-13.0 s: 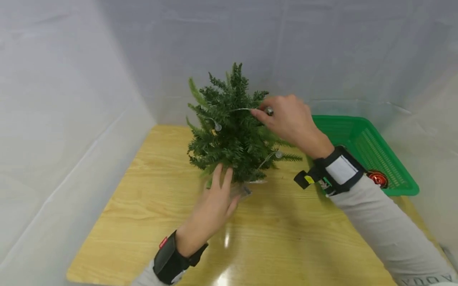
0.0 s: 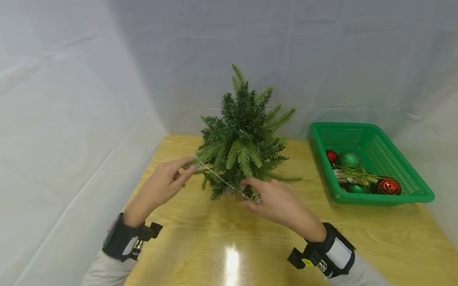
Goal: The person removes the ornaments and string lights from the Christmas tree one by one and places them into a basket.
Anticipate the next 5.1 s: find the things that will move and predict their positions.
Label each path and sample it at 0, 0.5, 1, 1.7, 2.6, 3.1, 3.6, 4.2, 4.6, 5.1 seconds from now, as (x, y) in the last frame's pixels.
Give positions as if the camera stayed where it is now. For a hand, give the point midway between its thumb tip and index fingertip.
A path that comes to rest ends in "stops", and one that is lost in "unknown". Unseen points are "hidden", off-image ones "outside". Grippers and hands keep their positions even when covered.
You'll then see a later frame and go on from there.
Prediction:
small artificial Christmas tree: (243, 141) (245, 142) (245, 143) (247, 141) (249, 139) stops
string lights with battery box: (235, 189) (228, 196) (238, 189) (255, 178) (244, 179) (224, 206) (206, 208) (283, 197) (297, 200) (292, 221)
left hand: (193, 164) (194, 169) (198, 172) (220, 183) (188, 139) (199, 142) (201, 146) (205, 162) (211, 179) (213, 181)
right hand: (234, 194) (227, 201) (234, 195) (256, 187) (228, 181) (214, 215) (197, 209) (275, 192) (297, 194) (288, 208)

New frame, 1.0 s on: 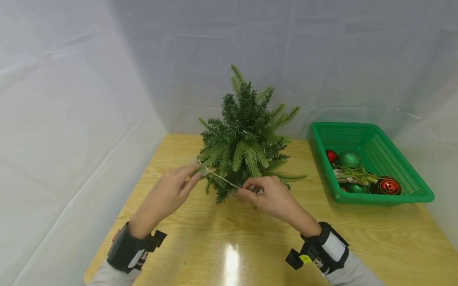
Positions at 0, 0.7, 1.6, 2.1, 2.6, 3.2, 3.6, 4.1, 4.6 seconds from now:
string lights with battery box: (238, 188) (255, 177) (244, 177) (224, 203) (206, 206) (282, 195) (297, 198) (292, 219) (263, 241)
left hand: (198, 171) (220, 182) (188, 138) (199, 141) (202, 145) (205, 161) (211, 178) stops
right hand: (234, 193) (256, 185) (228, 179) (214, 213) (197, 207) (275, 191) (297, 192) (287, 207) (249, 238)

